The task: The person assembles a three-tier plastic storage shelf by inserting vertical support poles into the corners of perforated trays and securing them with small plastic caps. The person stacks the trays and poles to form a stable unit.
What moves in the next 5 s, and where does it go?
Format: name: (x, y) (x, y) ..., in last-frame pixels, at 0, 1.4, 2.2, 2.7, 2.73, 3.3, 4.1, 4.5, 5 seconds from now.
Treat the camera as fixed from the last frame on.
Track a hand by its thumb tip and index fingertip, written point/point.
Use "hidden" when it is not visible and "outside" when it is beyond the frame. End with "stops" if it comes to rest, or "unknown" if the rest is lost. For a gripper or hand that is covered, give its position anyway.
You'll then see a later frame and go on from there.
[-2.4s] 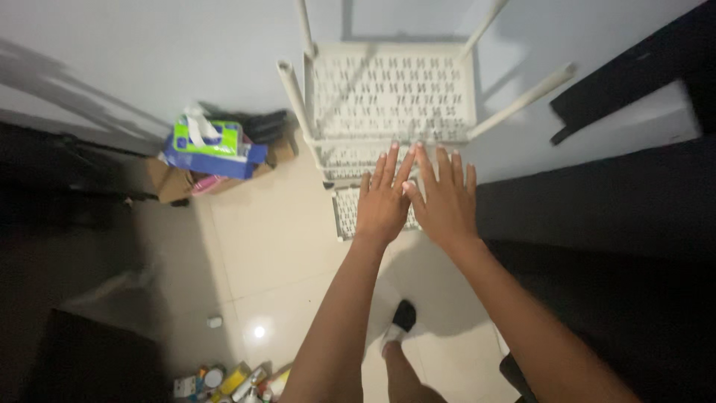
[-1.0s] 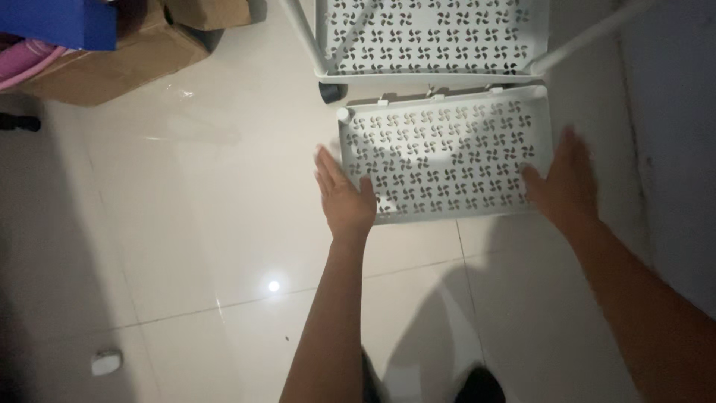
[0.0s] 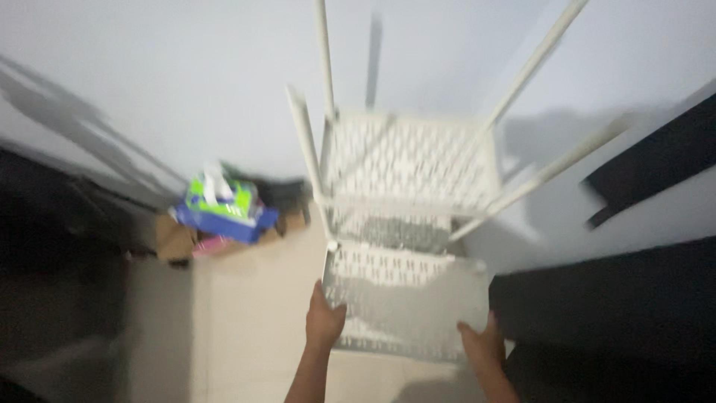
white perforated plastic tray with hooks: (407, 302) (497, 4) outside (467, 50) (469, 51) (479, 42) stops
left hand: (342, 306)/(316, 281) outside outside/(337, 15) (328, 12)/(336, 29) (330, 13)/(339, 28) outside/(352, 12) (353, 7)/(333, 2) (347, 78)/(328, 90) (334, 71)/(322, 90)
right hand: (459, 323)/(493, 317) outside (547, 50)/(522, 69) (663, 40)/(624, 80) (660, 43)/(618, 83) (648, 78)/(628, 102) (630, 80)/(608, 92) (628, 85)/(610, 93) (618, 98)/(601, 113)

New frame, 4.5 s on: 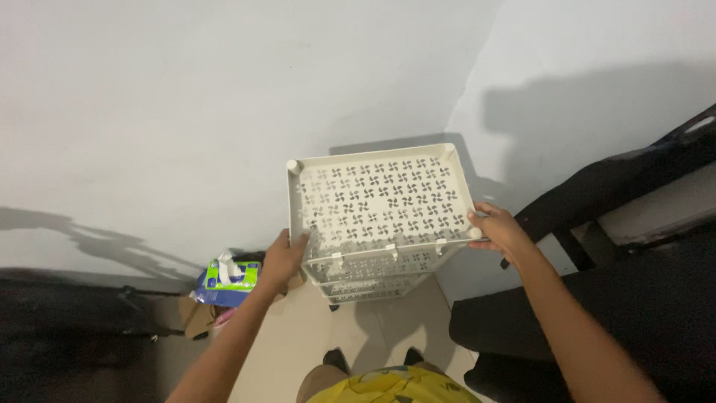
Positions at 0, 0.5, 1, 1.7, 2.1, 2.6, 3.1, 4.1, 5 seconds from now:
left hand: (306, 233)/(296, 233) (297, 233)/(292, 241) (296, 234)/(308, 261) (282, 267)/(305, 258) (306, 278)/(304, 267) (303, 279)/(302, 268) (306, 282)/(305, 269) (297, 201)/(291, 180) (300, 201)/(301, 182)
right hand: (470, 215)/(469, 208) (469, 219)/(469, 218) (472, 216)/(468, 220) (305, 285)/(293, 258) (310, 276)/(296, 260) (311, 273)/(298, 260) (321, 274)/(301, 262) (284, 183)/(290, 181) (283, 198)/(285, 173)

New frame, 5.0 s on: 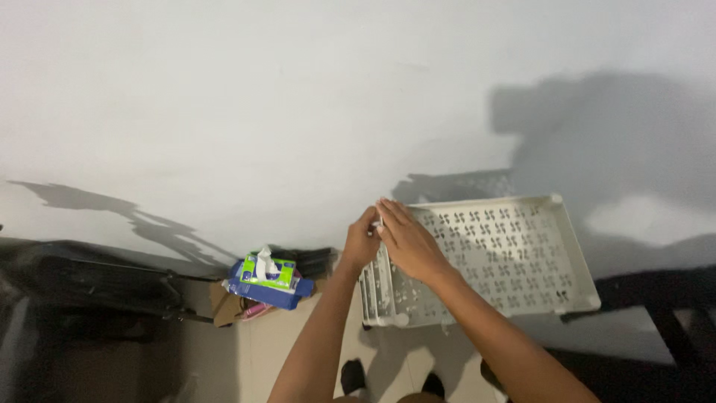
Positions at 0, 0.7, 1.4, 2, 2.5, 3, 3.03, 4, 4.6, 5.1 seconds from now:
white perforated plastic tray with hooks: (481, 260) (471, 247) (469, 250) (475, 252) (467, 249) (476, 251) (476, 251) (468, 266) (478, 261) (478, 267)
left hand: (381, 224)/(385, 204) (380, 297)/(384, 281) (382, 315)/(389, 292) (387, 315)/(381, 308) (377, 289)/(375, 274) (390, 292)/(387, 274) (391, 293)/(386, 273) (598, 191)/(571, 184) (423, 219)/(424, 196) (367, 237)/(375, 221)
right hand: (376, 227)/(379, 198) (392, 319)/(374, 290) (390, 323)/(387, 300) (391, 322)/(389, 300) (576, 268)/(570, 274) (562, 192)/(547, 200) (563, 189)/(547, 197) (545, 203)/(526, 201) (568, 156)/(548, 160) (371, 226)/(369, 221)

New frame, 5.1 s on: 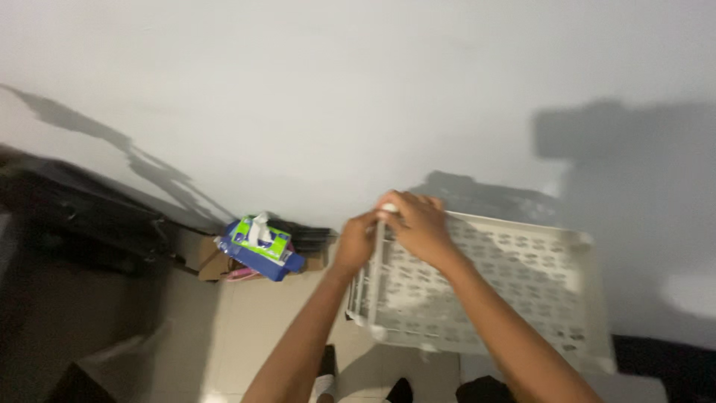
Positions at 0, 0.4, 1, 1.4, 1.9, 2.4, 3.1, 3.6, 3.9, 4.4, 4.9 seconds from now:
white perforated plastic tray with hooks: (483, 287) (491, 295) (483, 279) (483, 284) (490, 283) (496, 298) (461, 290) (419, 275) (412, 297) (417, 258) (395, 244)
left hand: (372, 229)/(384, 213) (384, 230)/(392, 220) (397, 224)/(397, 210) (398, 227)/(399, 214) (393, 321)/(406, 334) (394, 333)/(406, 325) (370, 330)/(365, 315) (332, 296)/(337, 275) (306, 252)/(310, 227) (308, 212)/(327, 201) (306, 217)/(327, 203)
right hand: (380, 216)/(378, 211) (389, 218)/(383, 219) (429, 141)/(435, 115) (375, 152)/(395, 114) (377, 343)/(396, 319) (394, 357)/(409, 326) (364, 345)/(370, 316) (326, 313)/(320, 286) (321, 247)/(319, 217) (327, 200)/(309, 171) (336, 203)/(305, 173)

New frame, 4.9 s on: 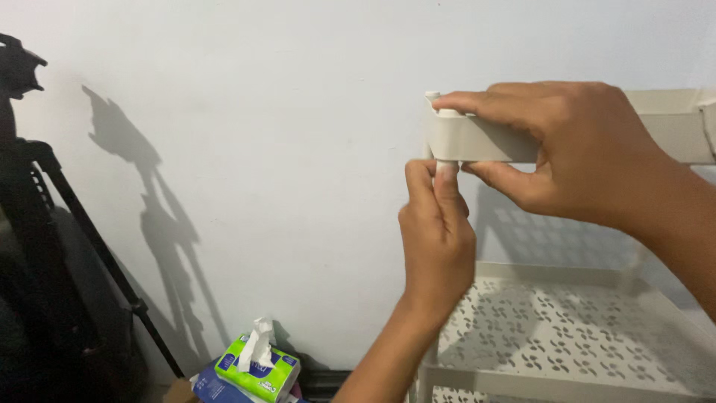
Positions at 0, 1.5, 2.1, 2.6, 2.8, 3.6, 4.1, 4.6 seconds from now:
white perforated plastic tray with hooks: (615, 125) (684, 124) (662, 136) (692, 119) outside outside outside outside
left hand: (441, 170)/(457, 183) (564, 93)/(506, 131) (643, 28)/(552, 35) (667, 87)/(580, 110) (693, 65)/(585, 126) (505, 137)/(467, 108) (636, 286)/(591, 265) (712, 351)/(701, 360)
right hand: (472, 173)/(438, 109) outside outside outside outside outside outside outside

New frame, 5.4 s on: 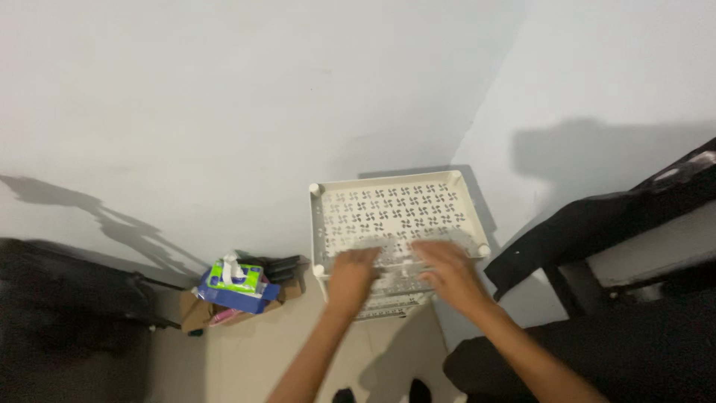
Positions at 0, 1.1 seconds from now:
left hand: (380, 272)/(377, 254) (407, 153)/(389, 107)
right hand: (423, 273)/(413, 251) (418, 154)/(440, 117)

